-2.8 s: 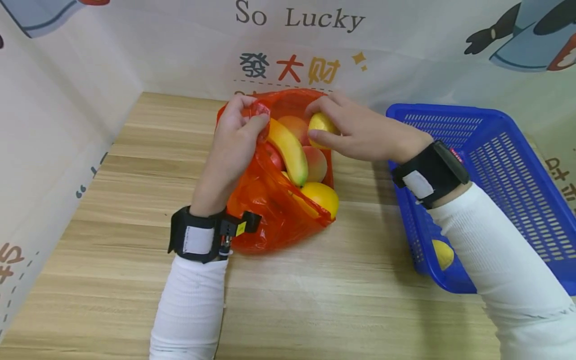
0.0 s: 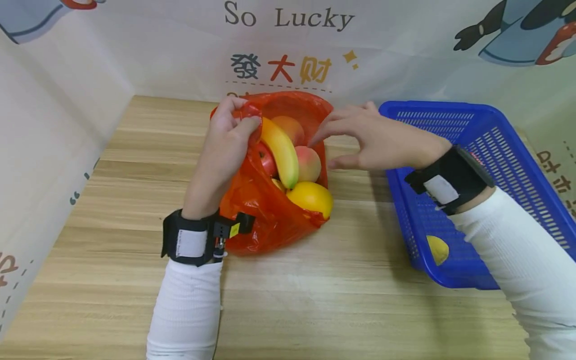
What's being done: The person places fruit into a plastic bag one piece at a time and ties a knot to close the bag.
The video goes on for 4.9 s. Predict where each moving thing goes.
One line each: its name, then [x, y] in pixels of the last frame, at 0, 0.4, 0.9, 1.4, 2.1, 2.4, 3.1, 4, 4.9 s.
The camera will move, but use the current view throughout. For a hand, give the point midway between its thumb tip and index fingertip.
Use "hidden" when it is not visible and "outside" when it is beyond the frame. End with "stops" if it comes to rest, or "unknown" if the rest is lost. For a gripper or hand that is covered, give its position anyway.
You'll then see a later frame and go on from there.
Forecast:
yellow lemon: [436, 250] [436, 250] [436, 250] [436, 250] [442, 254] [443, 254] [447, 217] [412, 158] [320, 145]
right hand: [310, 159] [369, 147] [408, 174] [403, 216] [409, 244] [410, 243] [418, 221] [378, 163] [300, 150]

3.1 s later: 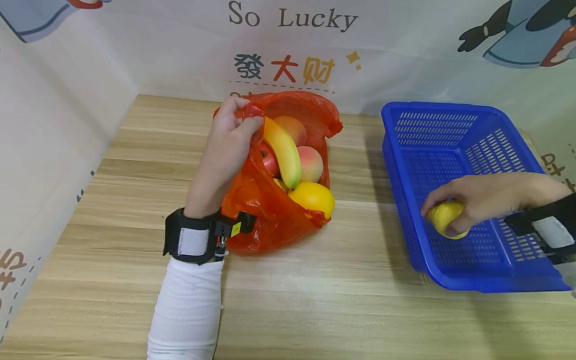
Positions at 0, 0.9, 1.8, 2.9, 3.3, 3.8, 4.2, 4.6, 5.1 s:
yellow lemon: [449, 219] [414, 160] [322, 145] [272, 163] [271, 167] stops
right hand: [419, 223] [380, 164] [302, 150] [257, 165] [257, 170] [260, 173] [261, 170] [292, 147] [329, 119]

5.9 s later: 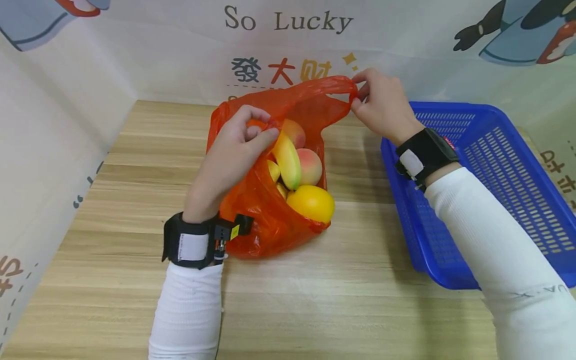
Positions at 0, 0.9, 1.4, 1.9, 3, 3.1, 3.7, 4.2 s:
red plastic bag: [272, 176] [267, 170] [267, 166] [266, 164] [282, 168] [284, 168] [279, 161] [265, 163]
yellow lemon: [272, 171] [272, 171] [272, 171] [272, 171] hidden hidden [250, 165] [243, 159]
left hand: [269, 130] [307, 230] [306, 219] [304, 227] [293, 215] [287, 207] [213, 117] [163, 105]
right hand: [343, 95] [337, 99] [335, 101] [337, 102] [340, 113] [345, 117] [373, 114] [356, 119]

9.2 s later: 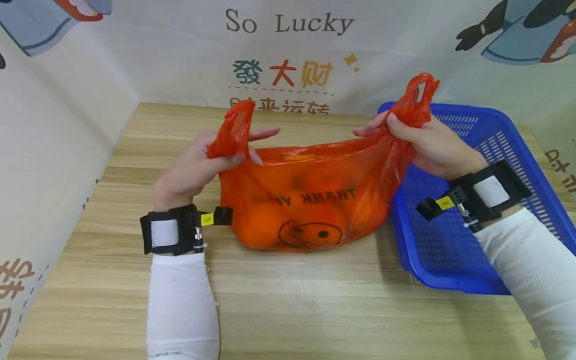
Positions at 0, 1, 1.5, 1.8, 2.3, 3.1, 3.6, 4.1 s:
left hand: [251, 157] [275, 122] [282, 118] [283, 117] [298, 120] [304, 128] [291, 122] [292, 126]
right hand: [364, 126] [336, 123] [326, 118] [324, 114] [314, 118] [297, 133] [303, 112] [305, 121]

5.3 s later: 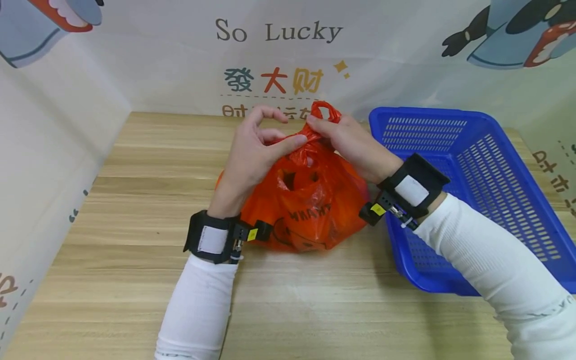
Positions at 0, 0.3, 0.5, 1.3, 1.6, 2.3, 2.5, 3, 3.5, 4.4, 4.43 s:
left hand: [290, 137] [294, 143] [295, 147] [292, 147] [292, 147] [285, 145] [285, 145] [286, 147] [284, 142] [280, 147] [281, 147]
right hand: [300, 131] [299, 128] [300, 128] [289, 138] [291, 148] [291, 145] [288, 145] [294, 153] [292, 158] [297, 141] [297, 142]

